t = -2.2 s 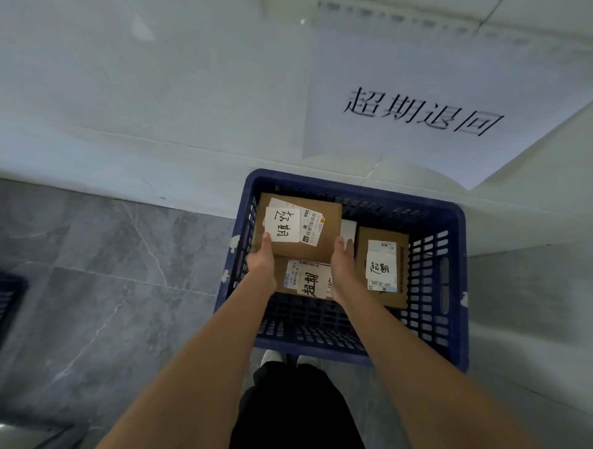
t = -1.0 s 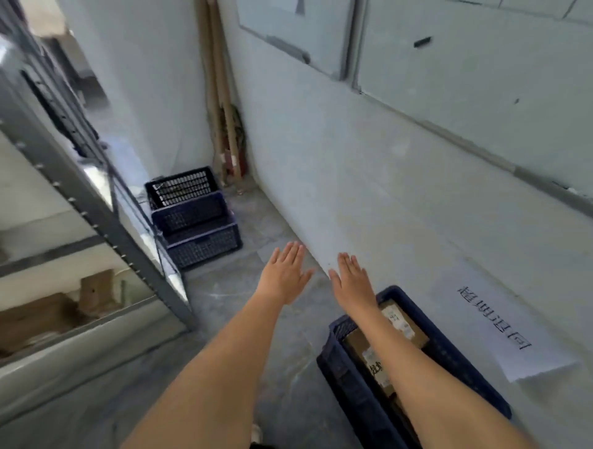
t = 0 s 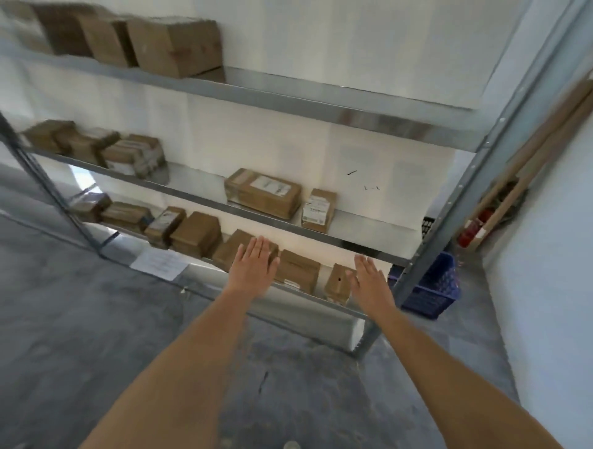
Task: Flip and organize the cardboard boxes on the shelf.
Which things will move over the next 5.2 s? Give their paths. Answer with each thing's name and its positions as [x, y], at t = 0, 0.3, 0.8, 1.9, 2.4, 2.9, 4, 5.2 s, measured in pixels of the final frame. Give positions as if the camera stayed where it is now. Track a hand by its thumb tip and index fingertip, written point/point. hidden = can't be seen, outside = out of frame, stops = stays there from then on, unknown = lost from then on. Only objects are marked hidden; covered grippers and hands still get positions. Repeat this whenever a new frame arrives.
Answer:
cardboard box with white and blue tape: [133, 156] [133, 156] [133, 156] [126, 151] [135, 154] [130, 152] [133, 142] [147, 161]
left hand: [276, 256]/[267, 236] [222, 224]/[212, 204] [129, 190]/[116, 176] [98, 142]/[95, 149] [109, 146]/[118, 153] [104, 138]/[112, 143] [106, 120]/[121, 130] [126, 146]/[131, 156]
right hand: [349, 269]/[357, 254] [280, 221]/[287, 207] [184, 183]/[194, 171] [141, 135]/[152, 134] [144, 154]/[140, 156] [139, 147]/[142, 150] [144, 137]/[140, 145] [157, 150]/[156, 170]

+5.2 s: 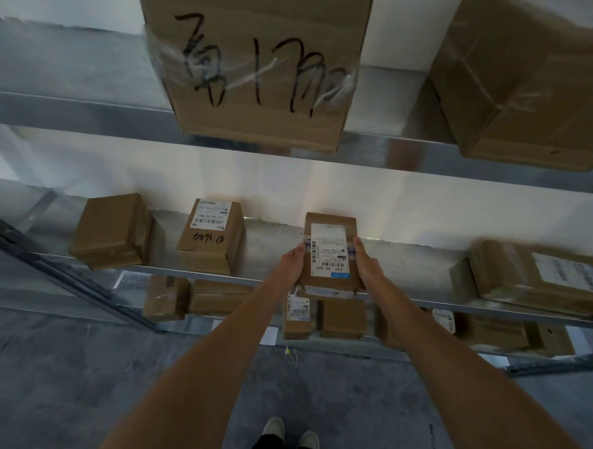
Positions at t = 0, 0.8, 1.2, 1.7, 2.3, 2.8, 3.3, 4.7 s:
small cardboard box marked 7786: [112, 231] [112, 231] [112, 231] [112, 231] [112, 231] [112, 231] [112, 231] [135, 218]
left hand: [303, 243]/[316, 257] [192, 216]/[193, 225] [190, 213]/[213, 225] [188, 221]/[203, 207] [180, 206]/[197, 204] [192, 217]/[212, 229] [54, 199]/[58, 197] [81, 203]/[97, 201]
right hand: [355, 236]/[343, 263] [239, 210]/[251, 210] [235, 216]/[226, 226] [243, 217]/[237, 217] [241, 206]/[231, 217] [247, 219]/[241, 232] [139, 193]/[151, 184] [121, 210]/[132, 216]

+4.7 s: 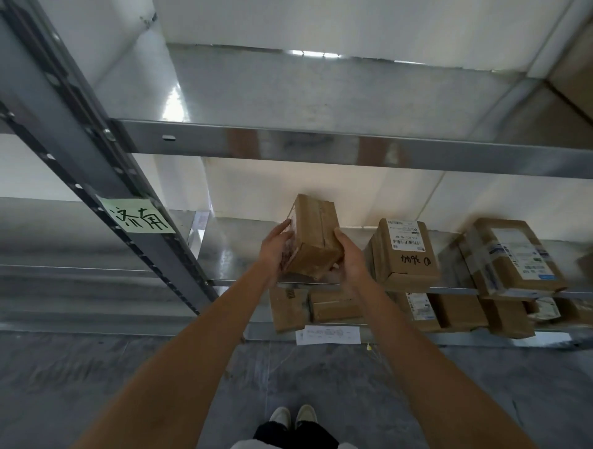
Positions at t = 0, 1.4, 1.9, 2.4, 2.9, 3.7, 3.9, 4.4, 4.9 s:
small cardboard box with handwritten note and barcode: [289, 308] [289, 308] [289, 308] [289, 308] [285, 309] [287, 305] [287, 306] [291, 305] [309, 335]
left hand: [292, 228]/[293, 224] [275, 228]/[274, 228] [263, 290]/[257, 273] [259, 327]/[253, 313] [269, 316]/[267, 311] [262, 313]/[265, 307] [271, 308]/[277, 308] [281, 308]/[275, 312] [291, 323]/[289, 325]
right hand: [333, 232]/[329, 236] [344, 229]/[338, 232] [357, 283]/[360, 270] [314, 339]/[323, 324] [297, 308]/[303, 297] [290, 303]/[296, 303] [292, 305]/[292, 305] [289, 314]/[297, 311] [337, 312]/[319, 320]

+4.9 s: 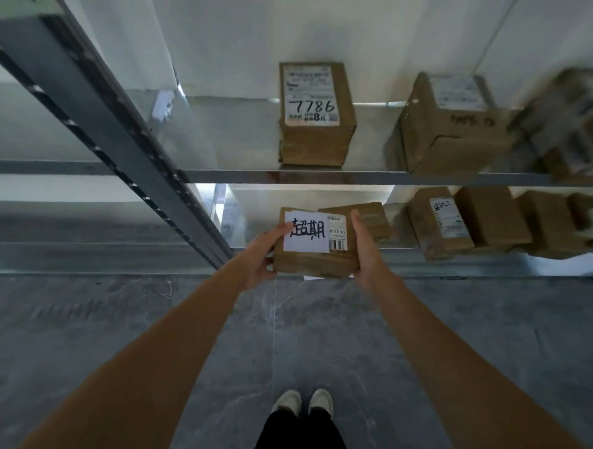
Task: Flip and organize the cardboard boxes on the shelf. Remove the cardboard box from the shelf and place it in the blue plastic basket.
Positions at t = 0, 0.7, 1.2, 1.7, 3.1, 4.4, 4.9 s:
small cardboard box with handwritten note and barcode: [316, 243] [579, 342] outside outside outside outside outside
left hand: [292, 226]/[291, 234] [577, 283]/[573, 302] outside outside outside outside outside
right hand: [353, 211]/[329, 227] outside outside outside outside outside outside

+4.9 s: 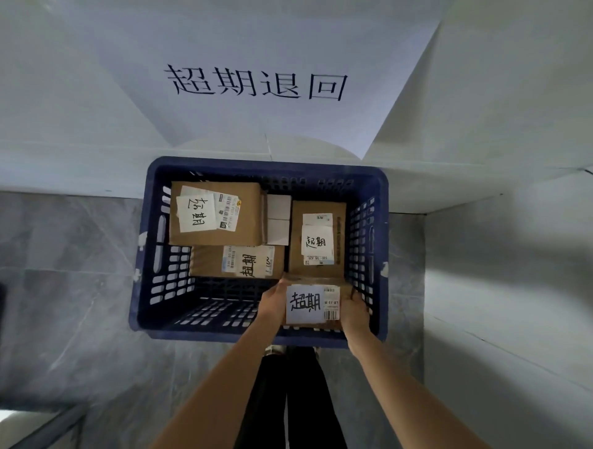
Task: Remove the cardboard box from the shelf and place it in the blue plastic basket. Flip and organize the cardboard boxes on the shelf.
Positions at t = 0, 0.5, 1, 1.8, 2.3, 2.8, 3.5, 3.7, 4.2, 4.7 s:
small cardboard box with handwritten note and barcode: [315, 304] [300, 304] [278, 301] [290, 231] [286, 215] [285, 219] [285, 219] [285, 219] hidden hidden
left hand: [286, 279]/[295, 292] [269, 281]/[276, 289] [244, 280]/[249, 283] [261, 246]/[273, 249] [255, 240]/[267, 248] [243, 247]/[237, 246] outside outside unknown
right hand: [346, 291]/[347, 288] [332, 291]/[331, 292] [309, 289]/[302, 287] [301, 218]/[305, 223] [301, 214]/[301, 213] [296, 216]/[308, 200] [74, 240]/[103, 146] outside unknown

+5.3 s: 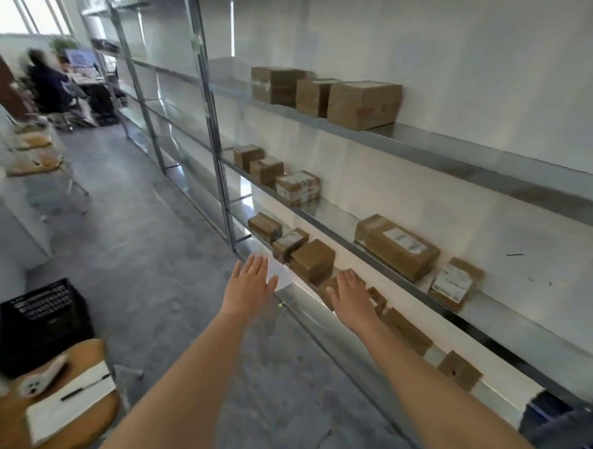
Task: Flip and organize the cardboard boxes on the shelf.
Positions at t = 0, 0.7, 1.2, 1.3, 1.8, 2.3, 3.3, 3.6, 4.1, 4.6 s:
left hand: [275, 274]/[265, 254] [235, 211]/[230, 201] [233, 195]/[232, 189] [230, 195]/[230, 190] [221, 210]/[224, 208] [237, 215]/[238, 213] [249, 212]/[250, 216] [247, 208]/[248, 212] stops
right hand: [329, 285]/[340, 267] [269, 223]/[280, 216] [259, 208]/[268, 207] [257, 208]/[266, 208] [244, 218]/[254, 222] [255, 222]/[265, 225] [271, 223]/[271, 227] stops

